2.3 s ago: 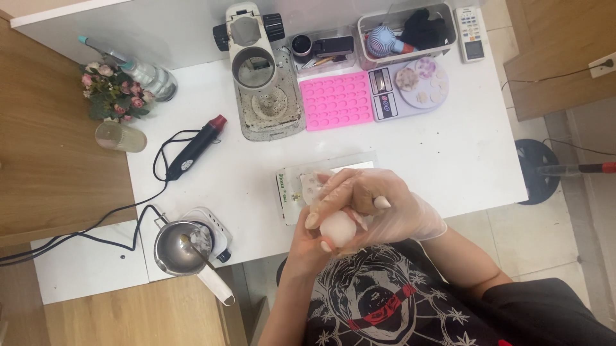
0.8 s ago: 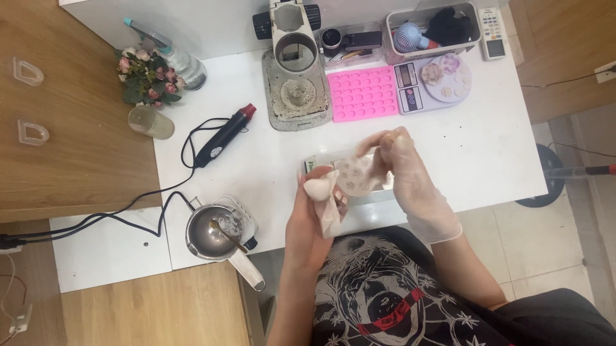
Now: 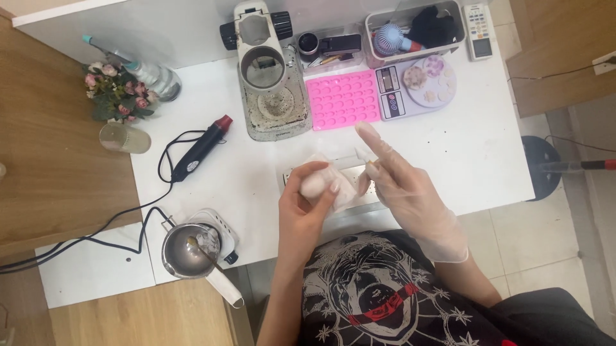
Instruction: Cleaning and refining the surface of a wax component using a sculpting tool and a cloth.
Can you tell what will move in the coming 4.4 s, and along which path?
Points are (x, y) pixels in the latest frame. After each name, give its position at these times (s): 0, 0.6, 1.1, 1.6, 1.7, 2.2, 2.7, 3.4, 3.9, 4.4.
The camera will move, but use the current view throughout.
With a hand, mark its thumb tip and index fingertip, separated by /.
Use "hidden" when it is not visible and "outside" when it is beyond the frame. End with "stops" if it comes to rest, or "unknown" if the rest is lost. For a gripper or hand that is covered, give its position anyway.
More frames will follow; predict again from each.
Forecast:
white wax ball: (313, 185) (318, 181) (322, 190) (321, 188) (320, 185) (322, 184) (323, 183) (325, 188) stops
white tissue cloth: (337, 186) (343, 189) (338, 199) (334, 194) (333, 194) (334, 192) (336, 193) (340, 201) stops
yellow sculpting tool with white tip: (371, 163) (365, 180) (358, 190) (350, 186) (351, 184) (350, 187) (351, 186) (355, 185) (361, 186) (365, 188)
left hand: (333, 183)/(326, 165) (330, 184)/(317, 167) (307, 188)/(329, 173) (308, 177)/(324, 173) (306, 176)/(325, 171) (307, 173)/(326, 173) (307, 171)/(328, 171) (303, 175)/(334, 175) (301, 171)/(338, 180) (299, 168)/(337, 181)
right hand: (370, 169)/(362, 129) (362, 183)/(355, 174) (349, 193)/(356, 186) (350, 195)/(342, 177) (345, 192)/(343, 176) (349, 197)/(343, 177) (351, 192)/(345, 172) (359, 199)/(345, 171) (358, 195)/(351, 169) (361, 197)/(350, 175)

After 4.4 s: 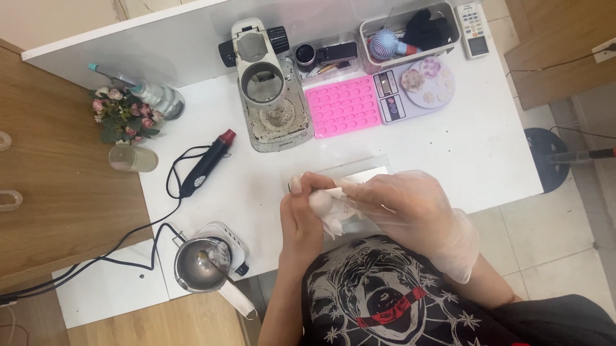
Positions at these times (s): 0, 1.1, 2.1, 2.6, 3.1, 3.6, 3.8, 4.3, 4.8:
white wax ball: (321, 201) (305, 195) (314, 185) (310, 182) (313, 187) (313, 190) (314, 191) (320, 186) (317, 181)
white tissue cloth: (336, 213) (332, 198) (320, 167) (316, 164) (320, 167) (324, 169) (324, 170) (337, 171) (334, 168)
yellow sculpting tool with white tip: (358, 198) (363, 190) (353, 193) (342, 194) (345, 199) (351, 202) (353, 202) (362, 204) (351, 200)
left hand: (293, 181)/(333, 191) (315, 187)/(307, 176) (309, 189)/(309, 159) (308, 187)/(303, 158) (311, 191)/(301, 157) (303, 199)/(305, 159) (302, 201)/(307, 158) (295, 192)/(320, 152) (296, 185)/(317, 150)
right hand: (355, 207)/(343, 186) (359, 193)/(354, 186) (346, 197)/(349, 181) (338, 198)/(336, 181) (339, 202)/(341, 189) (343, 205)/(345, 193) (345, 207)/(347, 192) (353, 204)/(353, 193) (344, 203)/(344, 185)

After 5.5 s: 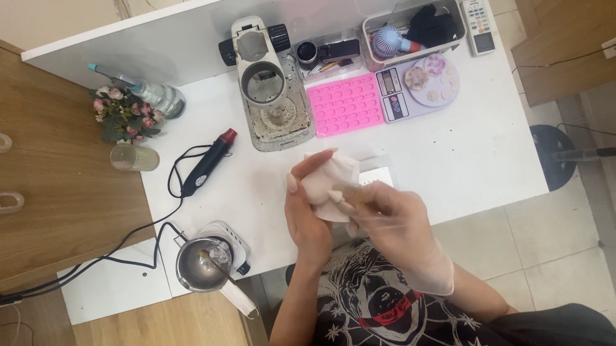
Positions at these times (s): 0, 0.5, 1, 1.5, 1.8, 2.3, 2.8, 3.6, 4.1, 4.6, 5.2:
yellow sculpting tool with white tip: (353, 206) (351, 205) (358, 204) (346, 205) (351, 200) (342, 203) (346, 199) (342, 204) (351, 202) (348, 205) (360, 189)
left hand: (289, 182)/(325, 155) (292, 176)/(328, 150) (289, 184)/(323, 175) (286, 180)/(319, 170) (284, 177)/(321, 170) (279, 179)/(317, 175) (281, 177)/(321, 175) (273, 181)/(315, 180) (280, 182)/(322, 185) (275, 181)/(321, 182) (323, 170)/(327, 170)
right hand: (349, 207)/(343, 200) (344, 208)/(346, 194) (351, 205)/(354, 195) (338, 206)/(340, 196) (346, 202)/(341, 196) (338, 205)/(334, 196) (341, 204)/(339, 188) (336, 205)/(337, 205) (342, 204)/(343, 195) (342, 206)/(342, 201) (352, 192)/(346, 185)

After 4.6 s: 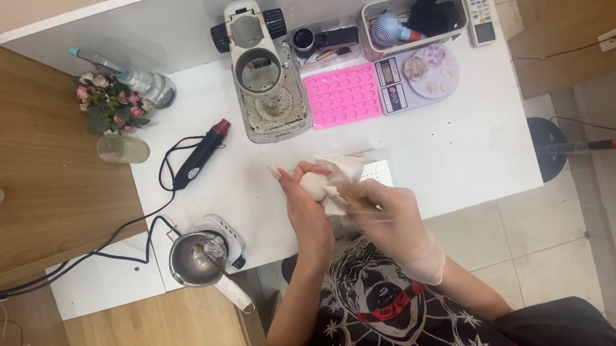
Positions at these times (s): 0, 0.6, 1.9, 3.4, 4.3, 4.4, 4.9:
white wax ball: (313, 186) (314, 175) (330, 180) (319, 179) (316, 183) (314, 187) (316, 182)
white tissue cloth: (341, 174) (342, 172) (359, 177) (347, 171) (348, 175) (346, 181) (348, 173)
yellow sculpting tool with white tip: (349, 199) (361, 183) (368, 199) (347, 201) (346, 205) (349, 207) (349, 201)
left hand: (274, 174)/(322, 175) (323, 163)/(327, 162) (303, 175)/(338, 171) (283, 170)/(333, 174) (273, 168)/(331, 183) (267, 170)/(327, 187) (272, 164)/(330, 183)
right hand: (343, 200)/(343, 195) (354, 186)/(347, 179) (361, 200)/(362, 199) (341, 201)/(342, 188) (338, 203)/(342, 197) (343, 205)/(349, 206) (341, 200)/(345, 189)

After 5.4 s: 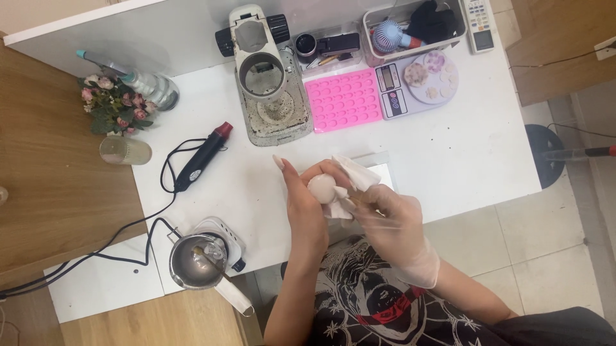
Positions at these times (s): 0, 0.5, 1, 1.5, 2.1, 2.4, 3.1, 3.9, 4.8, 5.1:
white wax ball: (322, 188) (322, 192) (326, 193) (327, 198) (329, 199) (328, 198) (333, 198) (336, 202) stops
white tissue cloth: (353, 181) (353, 183) (362, 186) (366, 190) (368, 183) (363, 182) (354, 187) (359, 187) stops
left hand: (279, 162)/(340, 190) (279, 162)/(337, 195) (285, 159)/(343, 195) (284, 161)/(350, 204) (290, 157)/(368, 190) (295, 156)/(366, 187) (288, 165)/(361, 181) (292, 178)/(364, 190) (285, 183)/(366, 180) (287, 185)/(367, 176)
right hand: (352, 202)/(361, 206) (340, 210)/(351, 208) (345, 216)/(349, 208) (353, 213)/(347, 204) (354, 210)/(362, 209) (351, 206)/(360, 198) (358, 199)/(361, 195) (361, 206)/(360, 202) (367, 201)/(357, 188) (362, 205)/(355, 196)

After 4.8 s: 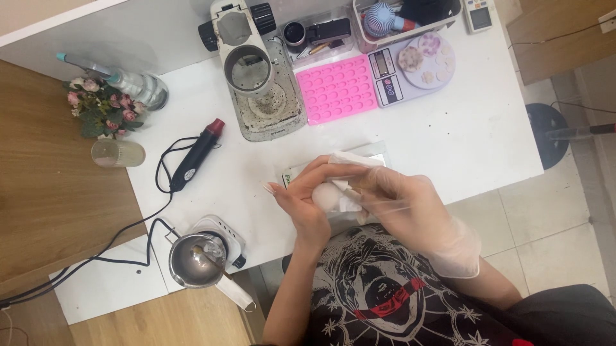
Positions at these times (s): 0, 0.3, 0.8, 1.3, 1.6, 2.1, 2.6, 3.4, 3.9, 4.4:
white wax ball: (326, 197) (326, 199) (324, 186) (362, 166) (339, 194) (318, 221) (327, 218) (369, 180) (361, 180) (361, 180)
white tissue cloth: (349, 183) (349, 180) (343, 164) (312, 175) (323, 202) (344, 232) (355, 235) (302, 224) (282, 224) (272, 196)
yellow sculpting tool with white tip: (360, 194) (359, 197) (371, 182) (393, 162) (367, 187) (354, 203) (359, 206) (391, 178) (422, 154) (286, 211)
left hand: (271, 180)/(356, 173) (272, 183)/(357, 169) (263, 175)/(332, 140) (314, 178)/(303, 155) (349, 203)/(331, 180) (312, 212)/(327, 195) (308, 211)/(337, 198) (282, 223)/(287, 210) (271, 231)/(267, 219) (264, 202)/(272, 201)
right hand: (358, 195)/(348, 182) (353, 199)/(347, 190) (345, 204)/(352, 163) (360, 184)/(365, 152) (347, 201)/(346, 173) (329, 225)/(319, 196) (336, 222)/(326, 199) (370, 191)/(366, 169) (397, 155)/(394, 133) (267, 212)/(267, 204)

